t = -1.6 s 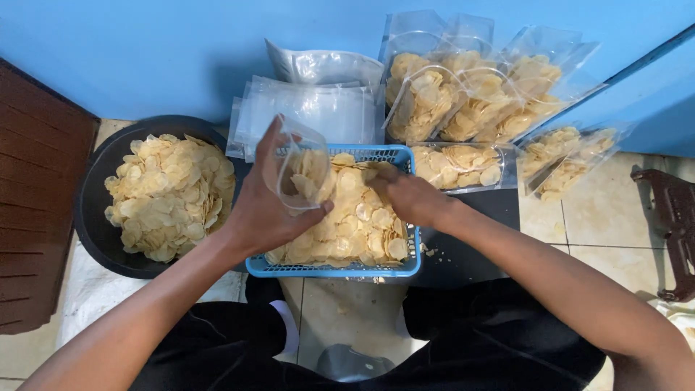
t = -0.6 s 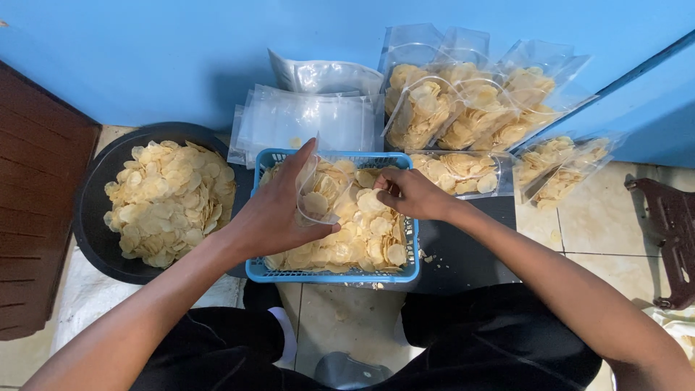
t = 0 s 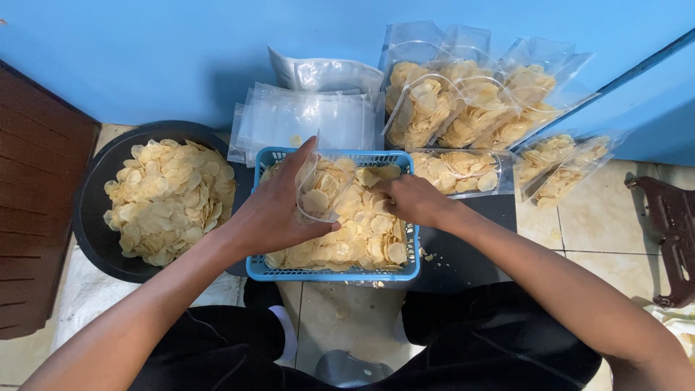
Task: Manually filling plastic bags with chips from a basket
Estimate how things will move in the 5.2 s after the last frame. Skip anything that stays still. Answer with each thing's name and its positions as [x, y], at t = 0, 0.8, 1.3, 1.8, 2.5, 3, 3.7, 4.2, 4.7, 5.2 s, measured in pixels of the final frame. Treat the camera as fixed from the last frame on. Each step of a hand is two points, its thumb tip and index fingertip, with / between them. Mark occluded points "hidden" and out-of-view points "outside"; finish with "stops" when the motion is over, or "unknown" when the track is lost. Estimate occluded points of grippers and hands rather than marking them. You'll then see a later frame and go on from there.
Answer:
clear plastic bag of chips: [324, 189] [331, 196] [332, 192] [322, 189] [329, 195] stops
small bunch of yellow chips: [380, 176] [345, 174] hidden hidden hidden hidden hidden hidden hidden hidden
left hand: [338, 221]/[314, 134] [346, 234]/[325, 138] [343, 232]/[321, 138] [337, 227]/[314, 130] [343, 231]/[321, 135] [341, 234]/[319, 137] [343, 243]/[322, 139] stops
right hand: [385, 205]/[378, 196] [366, 183]/[348, 161] unknown

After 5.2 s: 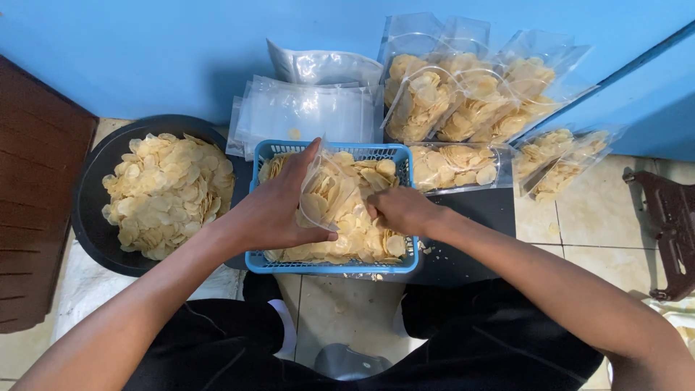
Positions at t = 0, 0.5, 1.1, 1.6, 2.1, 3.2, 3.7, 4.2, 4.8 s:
clear plastic bag of chips: [326, 192] [326, 192] [325, 194] [325, 198] [325, 198] [326, 197] [329, 197] [329, 210] [327, 200]
left hand: [339, 233]/[320, 134] [338, 233]/[322, 136] [337, 234]/[321, 135] [343, 241]/[334, 144] [340, 241]/[332, 145] [338, 240]/[326, 139] [339, 242]/[329, 145] [339, 249]/[332, 160] [335, 239]/[324, 143]
right hand: [379, 225]/[376, 218] [354, 224]/[351, 219] [384, 151]/[372, 139] [342, 200]/[338, 206] [333, 207]/[332, 219] [389, 182]/[395, 184] [366, 185]/[360, 192] [341, 189]/[340, 192] [375, 141]/[371, 145]

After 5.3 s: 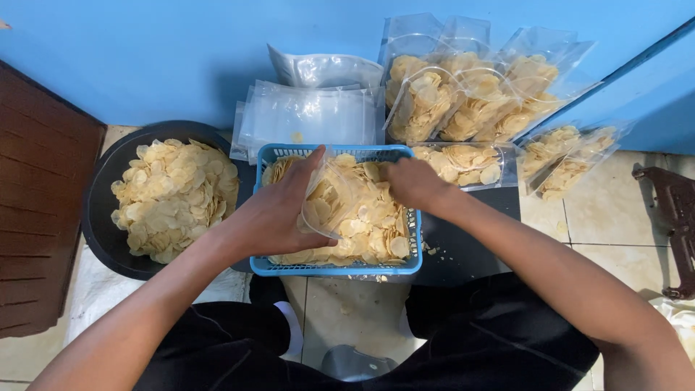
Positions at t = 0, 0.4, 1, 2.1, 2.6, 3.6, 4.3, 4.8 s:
clear plastic bag of chips: [329, 200] [324, 198] [325, 197] [336, 223] [332, 200] [332, 199] [332, 200] [338, 209]
small bunch of yellow chips: hidden hidden hidden hidden hidden hidden [371, 154] [336, 197]
left hand: [336, 238]/[324, 142] [336, 241]/[322, 144] [335, 240]/[321, 144] [341, 246]/[333, 184] [338, 238]/[326, 145] [338, 242]/[329, 149] [339, 243]/[329, 151] [345, 250]/[343, 160]
right hand: [392, 194]/[397, 189] [393, 183]/[393, 184] [391, 178]/[384, 178] [326, 212]/[329, 213] [374, 163]/[372, 160] [387, 192]/[377, 187] [379, 157]/[367, 149] [351, 198]/[349, 198]

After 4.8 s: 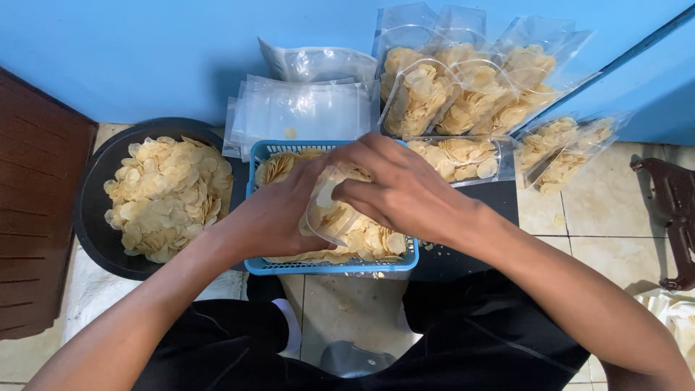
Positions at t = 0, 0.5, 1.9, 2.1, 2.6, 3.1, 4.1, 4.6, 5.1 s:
clear plastic bag of chips: [331, 205] [331, 205] [310, 189] [317, 192] [317, 192] [317, 191] [318, 191] [325, 196] [332, 203]
small bunch of yellow chips: hidden hidden hidden hidden hidden hidden [379, 192] [348, 176] hidden
left hand: [338, 247]/[335, 156] [335, 245]/[331, 160] [322, 237]/[302, 135] [322, 238]/[308, 141] [323, 238]/[308, 139] [323, 238]/[308, 138] [322, 236]/[309, 141] [332, 241]/[319, 145] [342, 248]/[339, 154]
right hand: [343, 195]/[341, 194] [342, 202]/[343, 204] [374, 222]/[358, 204] [373, 219]/[355, 204] [368, 186]/[363, 183] [378, 221]/[377, 217] [386, 190]/[378, 183] [365, 181]/[358, 167] [340, 211]/[347, 224]

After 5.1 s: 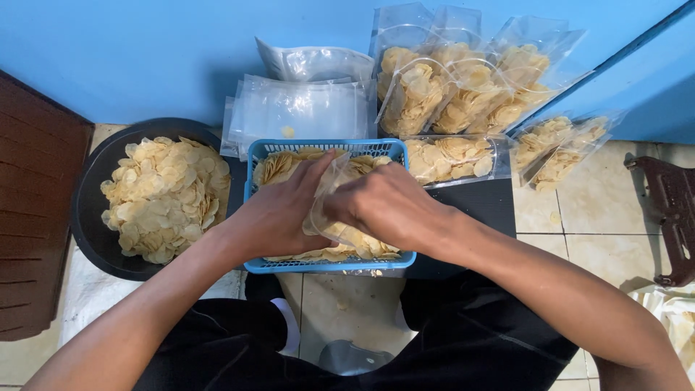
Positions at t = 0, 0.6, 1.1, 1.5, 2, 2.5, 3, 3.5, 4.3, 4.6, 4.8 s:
clear plastic bag of chips: [329, 201] [330, 200] [306, 175] [317, 183] [265, 141] [296, 167] [305, 174] [315, 184] [317, 186] [326, 192] [329, 193]
small bunch of yellow chips: hidden hidden hidden hidden hidden hidden hidden hidden [373, 175] [373, 142] [369, 158]
left hand: [340, 246]/[336, 152] [335, 247]/[336, 154] [334, 224]/[304, 130] [343, 228]/[323, 150] [306, 183]/[269, 120] [317, 205]/[284, 121] [326, 215]/[295, 126] [329, 225]/[308, 135] [330, 228]/[310, 138] [333, 235]/[323, 142] [333, 236]/[326, 146]
right hand: [337, 208]/[345, 221] [348, 225]/[336, 234] [373, 178]/[337, 155] [336, 197]/[336, 191] [370, 179]/[363, 172] [363, 171]/[353, 157] [385, 179]/[375, 179] [386, 186]/[380, 184] [378, 182]/[371, 180] [375, 145]/[368, 136] [376, 160]/[369, 149]

